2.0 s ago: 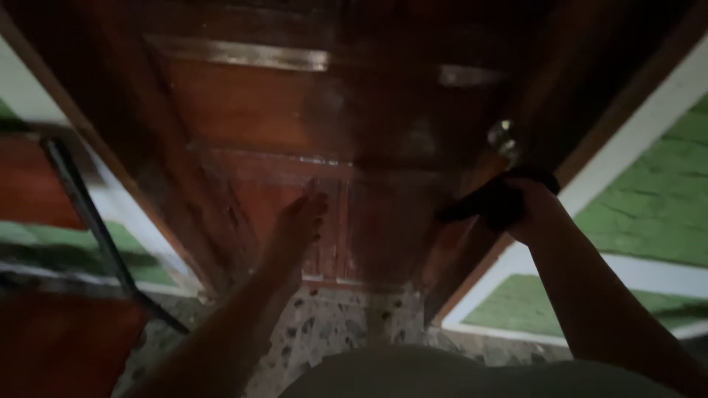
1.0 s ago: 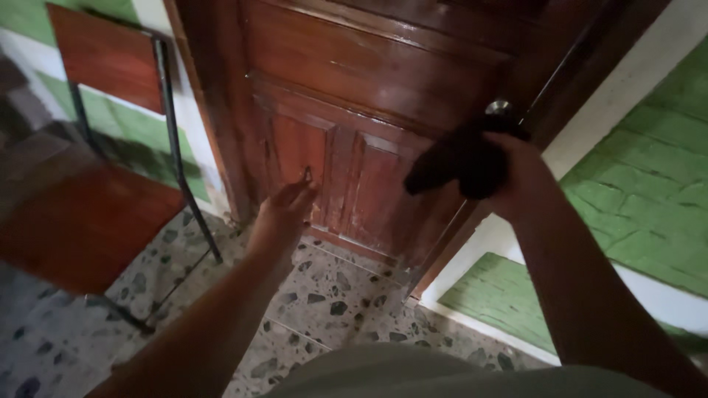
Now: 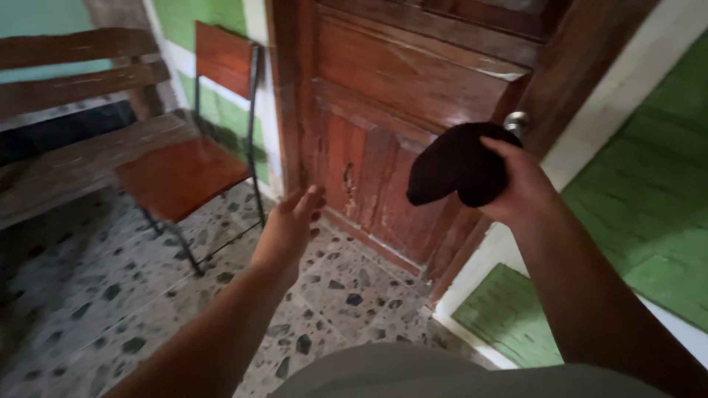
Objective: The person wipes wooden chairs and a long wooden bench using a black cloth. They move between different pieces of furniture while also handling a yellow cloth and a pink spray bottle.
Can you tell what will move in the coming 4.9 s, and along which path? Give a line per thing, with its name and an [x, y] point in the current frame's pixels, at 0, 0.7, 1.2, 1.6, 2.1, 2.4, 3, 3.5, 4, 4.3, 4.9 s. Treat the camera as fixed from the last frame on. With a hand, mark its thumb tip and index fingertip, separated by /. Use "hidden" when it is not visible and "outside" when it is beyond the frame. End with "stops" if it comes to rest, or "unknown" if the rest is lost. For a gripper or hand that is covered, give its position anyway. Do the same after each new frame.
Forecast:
black cloth: [459, 165] [235, 232] [156, 209] [85, 148] [98, 118] [145, 99] [192, 97] [231, 80] [229, 89] [240, 79] [239, 75]
left hand: [314, 190]/[322, 193] [39, 312]/[74, 300] outside outside/[25, 187] [41, 93]/[100, 105] [102, 91]/[134, 103] [171, 73]/[191, 80] [229, 71]/[229, 77] [237, 86]/[234, 86] [257, 89]/[248, 79] [251, 86]/[243, 74]
right hand: [479, 139]/[453, 138] [237, 197]/[216, 207] [157, 181]/[143, 190] [89, 115]/[68, 127] [104, 92]/[92, 108] [142, 75]/[137, 86] [194, 85]/[196, 87] [244, 59]/[244, 47] [243, 57]/[243, 48] [243, 58]/[242, 50] [236, 46]/[244, 52]

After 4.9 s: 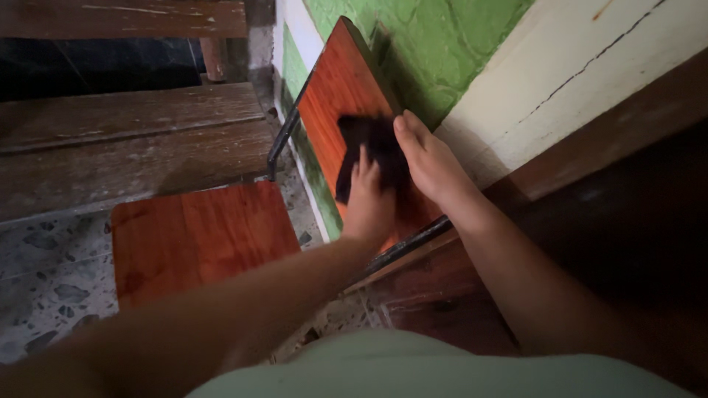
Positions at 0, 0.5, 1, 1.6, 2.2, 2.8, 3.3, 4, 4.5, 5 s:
black cloth: [368, 151] [304, 125] [344, 229] [228, 265] [192, 312] [255, 253] [149, 346] [188, 303] [211, 295] [162, 320]
left hand: [384, 186]/[379, 153] [331, 139]/[327, 136] [342, 230]/[343, 218] [190, 257]/[223, 245] [16, 370]/[49, 355] [56, 372]/[81, 353] [61, 359]/[86, 349] [48, 365]/[74, 348] [43, 367]/[65, 352] [43, 369]/[68, 354]
right hand: [401, 121]/[407, 112] [385, 120]/[396, 113] [387, 119]/[399, 111] [265, 240]/[247, 253] [190, 303]/[194, 284] [260, 263]/[259, 246] [153, 386]/[135, 376] [188, 341]/[179, 323] [236, 323]/[213, 310] [183, 351]/[155, 344]

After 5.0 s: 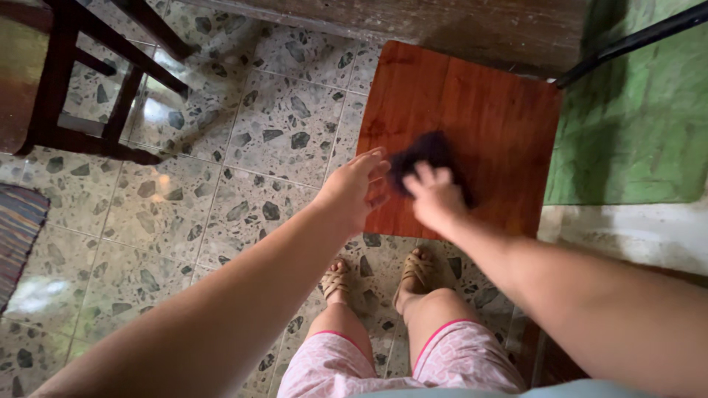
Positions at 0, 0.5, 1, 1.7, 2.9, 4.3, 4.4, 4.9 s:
black cloth: [424, 161] [448, 86] [526, 155] [530, 170] [496, 133] [399, 89] [372, 116] [503, 189]
right hand: [428, 200]/[407, 178] [451, 117]/[440, 92] [509, 187]/[520, 159] [517, 201]/[516, 175] [475, 164]/[484, 135] [399, 128]/[394, 99] [383, 165]/[368, 127] [487, 224]/[490, 194]

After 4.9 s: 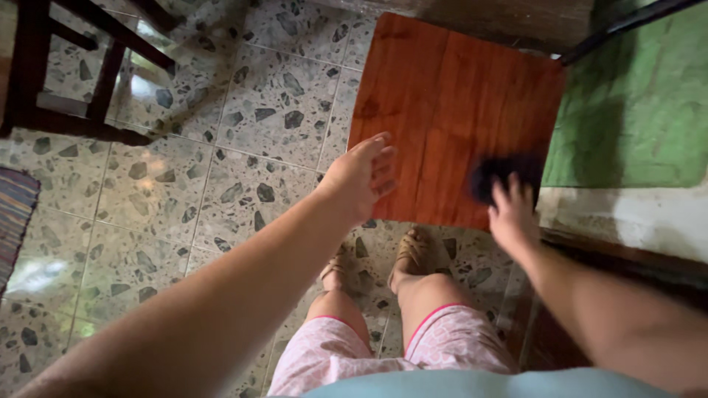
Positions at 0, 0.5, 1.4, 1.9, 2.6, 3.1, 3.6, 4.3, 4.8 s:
black cloth: [504, 176] [399, 172] [480, 143] stops
wooden chair with black metal frame: [492, 133] [492, 133] [492, 133] [530, 128] [527, 128] [532, 120] [524, 103] [518, 122] [522, 120]
left hand: [378, 140]/[387, 135] [384, 144]/[393, 139] [484, 117]/[490, 113] outside outside outside outside [664, 136]/[650, 137] [613, 89]/[596, 81]
right hand: [486, 211]/[489, 180] [398, 211]/[383, 186] outside outside outside outside outside outside outside

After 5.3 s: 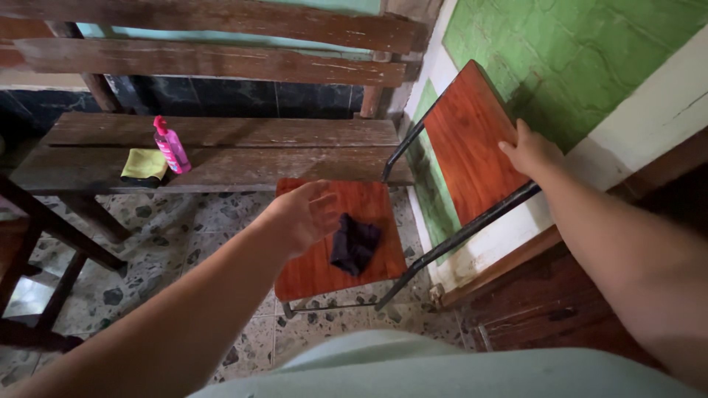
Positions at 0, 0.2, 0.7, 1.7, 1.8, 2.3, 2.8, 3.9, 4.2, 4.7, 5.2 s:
wooden chair with black metal frame: [382, 227] [378, 227] [372, 217] [347, 198] stops
wooden spindle-back chair: [31, 260] [31, 260] [31, 260] [31, 260] [31, 260] [31, 260] [31, 260] [31, 260] [31, 260] [31, 260] outside
left hand: [318, 183]/[330, 185] [324, 182]/[335, 183] [277, 209]/[290, 203] outside outside outside outside outside outside outside outside
right hand: [501, 143]/[522, 118] [496, 144]/[515, 118] [508, 139]/[517, 121] [132, 233]/[127, 228] [132, 225]/[128, 222] [44, 157]/[41, 159] outside outside outside outside outside

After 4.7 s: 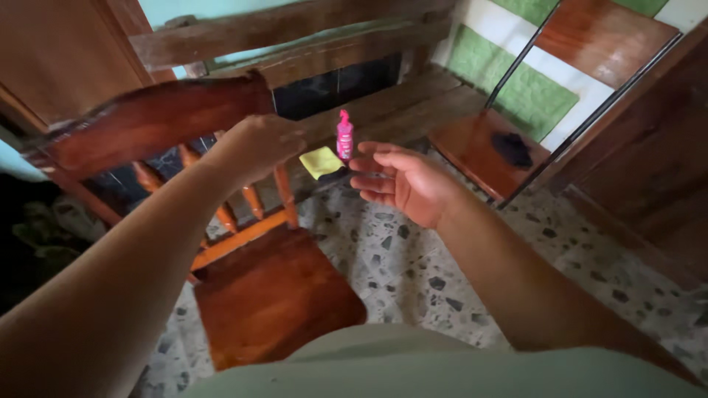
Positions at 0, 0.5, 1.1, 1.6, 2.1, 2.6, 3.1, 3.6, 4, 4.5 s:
wooden spindle-back chair: [249, 249] [224, 240] [218, 250] [185, 262] [160, 284] [158, 286] [162, 284] [161, 286] [160, 291] [146, 298]
left hand: [294, 150]/[299, 133] [219, 118]/[218, 86] [190, 104]/[182, 84] [101, 109]/[98, 85] [17, 141]/[5, 120] [1, 160]/outside [2, 154]/[2, 127] [20, 195]/outside [7, 202]/outside [12, 179]/outside
right hand: [381, 154]/[362, 147] [286, 144]/[275, 136] [254, 131]/[244, 124] [202, 128]/[188, 123] [146, 146]/[129, 144] [191, 173]/[173, 171] [175, 202]/[157, 201] [178, 213]/[163, 213] [184, 222]/[170, 220] [97, 232]/[83, 228]

